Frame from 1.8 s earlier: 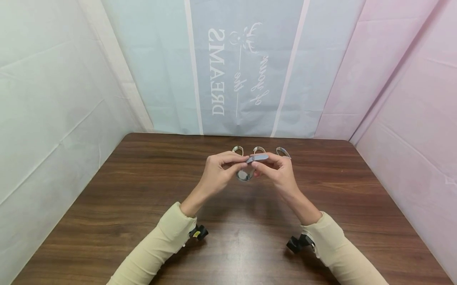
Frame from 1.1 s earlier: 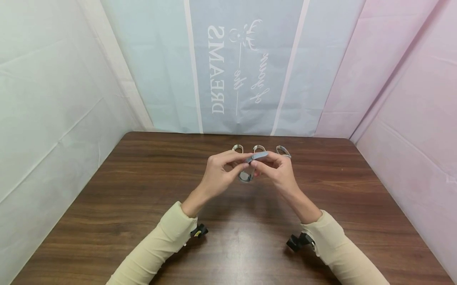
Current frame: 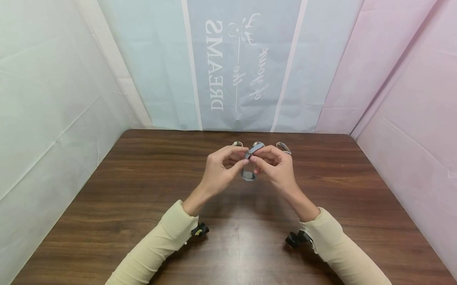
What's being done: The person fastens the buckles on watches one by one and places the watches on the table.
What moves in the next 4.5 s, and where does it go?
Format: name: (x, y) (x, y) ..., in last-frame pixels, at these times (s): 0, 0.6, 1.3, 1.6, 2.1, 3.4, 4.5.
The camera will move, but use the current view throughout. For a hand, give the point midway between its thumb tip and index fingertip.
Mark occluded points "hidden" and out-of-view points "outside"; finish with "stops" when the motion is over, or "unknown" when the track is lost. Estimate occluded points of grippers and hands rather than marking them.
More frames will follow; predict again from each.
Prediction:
light blue watch: (249, 165) (249, 166) (250, 167) (251, 167) (251, 168) (255, 170) (257, 170)

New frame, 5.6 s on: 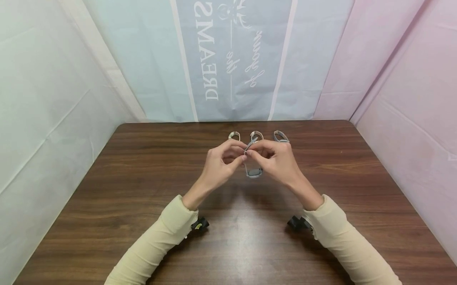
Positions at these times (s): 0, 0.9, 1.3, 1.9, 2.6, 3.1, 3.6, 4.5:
light blue watch: (253, 163) (255, 161) (252, 160) (249, 158) (243, 154) (242, 156) (243, 157) (250, 157)
left hand: (251, 154) (250, 150) (249, 149) (246, 146) (242, 151) (239, 155) (240, 155) (246, 149)

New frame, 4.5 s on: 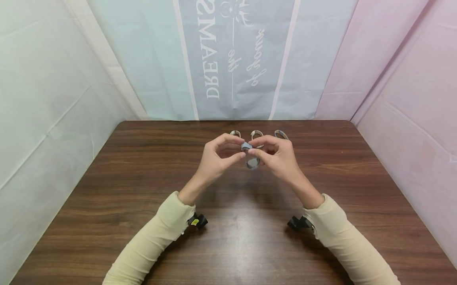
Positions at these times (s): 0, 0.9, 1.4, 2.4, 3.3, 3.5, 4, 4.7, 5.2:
light blue watch: (251, 157) (252, 158) (253, 160) (252, 158) (248, 153) (248, 152) (245, 151) (242, 149) (228, 147)
left hand: (247, 148) (250, 149) (250, 150) (253, 151) (244, 143) (243, 142) (240, 141) (239, 152) (223, 147)
right hand: (252, 149) (253, 148) (253, 148) (255, 145) (256, 145) (258, 144) (255, 146) (255, 149) (238, 149)

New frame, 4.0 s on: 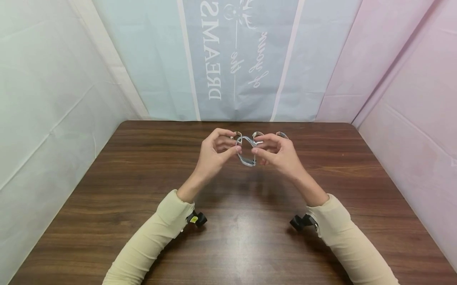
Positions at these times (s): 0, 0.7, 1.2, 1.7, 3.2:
light blue watch: (246, 152) (244, 150) (230, 148) (214, 146) (212, 141)
left hand: (242, 142) (241, 153) (225, 148) (211, 145) (209, 139)
right hand: (257, 147) (256, 150) (239, 150) (224, 149) (216, 143)

